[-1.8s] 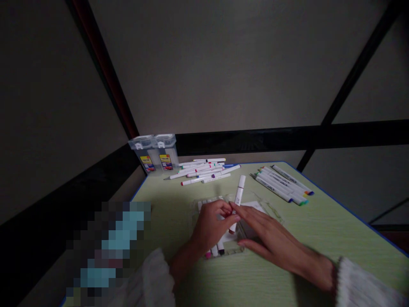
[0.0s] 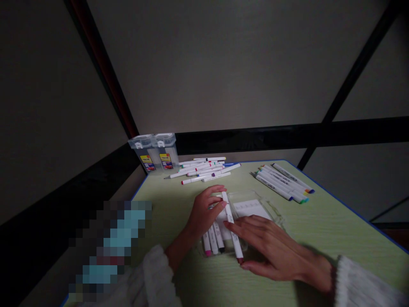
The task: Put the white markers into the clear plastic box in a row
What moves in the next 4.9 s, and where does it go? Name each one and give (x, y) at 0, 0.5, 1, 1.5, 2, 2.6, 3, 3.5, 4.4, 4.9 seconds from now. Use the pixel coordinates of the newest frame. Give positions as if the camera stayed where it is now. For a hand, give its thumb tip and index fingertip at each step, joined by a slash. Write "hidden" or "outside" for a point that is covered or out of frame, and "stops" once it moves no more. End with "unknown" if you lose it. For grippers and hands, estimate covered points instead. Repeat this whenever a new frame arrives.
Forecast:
white marker with brown end: (232, 227) (228, 221) (228, 221) (224, 221) (223, 222) stops
left hand: (226, 203)/(225, 189) (222, 200)/(221, 189) (220, 201)/(223, 195) (217, 200)/(219, 191) (216, 202)/(219, 192) (215, 205)/(219, 194) (218, 207)/(218, 194) (220, 211)/(220, 196) (223, 218)/(216, 200) (224, 220)/(216, 200)
right hand: (241, 265)/(224, 228) (240, 255)/(224, 232) (239, 255)/(224, 238) (235, 253)/(221, 236) (233, 252)/(218, 238) (233, 257)/(220, 241) (233, 255)/(220, 240) (234, 255)/(222, 241) (233, 255)/(224, 246) (232, 252)/(226, 248)

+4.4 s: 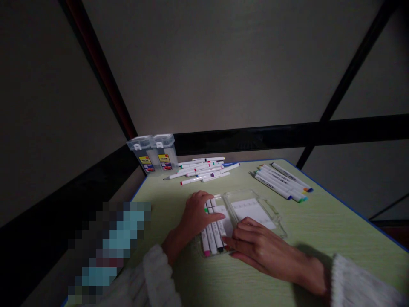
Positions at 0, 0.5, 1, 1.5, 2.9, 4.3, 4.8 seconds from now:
left hand: (222, 218)/(215, 200) (223, 220)/(215, 200) (222, 219)/(215, 200) (219, 212)/(214, 198) (220, 215)/(215, 201) (203, 186)/(205, 182) (206, 187)/(208, 183)

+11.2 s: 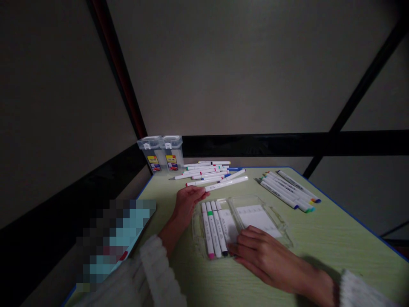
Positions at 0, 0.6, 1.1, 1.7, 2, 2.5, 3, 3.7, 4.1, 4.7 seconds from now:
white marker with gray end: (224, 185) (230, 186) (241, 195) (249, 201) (248, 198) (243, 199) (236, 203) (234, 203) (232, 203) (229, 204)
left hand: (208, 189)/(205, 191) (209, 191)/(206, 193) (219, 196)/(215, 198) (227, 203)/(222, 204) (231, 212)/(229, 208) (237, 223)/(233, 212) (240, 229)/(231, 216) (238, 230)/(231, 218) (235, 213)/(227, 213) (233, 211)/(225, 204)
right hand: (237, 258)/(228, 254) (240, 244)/(230, 214) (243, 238)/(238, 205) (244, 236)/(242, 205) (243, 235)/(240, 204) (243, 238)/(235, 207) (241, 240)/(230, 210) (239, 241)/(229, 211) (238, 242)/(226, 218) (239, 248)/(224, 225)

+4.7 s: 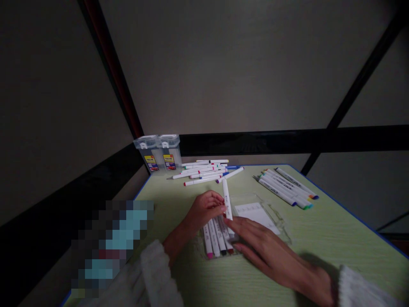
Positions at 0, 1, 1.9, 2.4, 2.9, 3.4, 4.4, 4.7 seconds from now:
white marker with gray end: (228, 203) (223, 215) (224, 217) (224, 218) (225, 219) (225, 219) (225, 221) (226, 222)
left hand: (231, 210)/(223, 203) (226, 204)/(217, 186) (228, 207)/(219, 191) (228, 208)/(219, 192) (227, 208)/(219, 193) (228, 208)/(218, 193) (224, 209)/(220, 196) (223, 210)/(220, 197)
right hand: (238, 247)/(223, 224) (235, 254)/(219, 234) (235, 253)/(220, 236) (235, 253)/(219, 236) (234, 253)/(219, 237) (235, 253)/(220, 236) (234, 252)/(224, 233) (234, 252)/(224, 234)

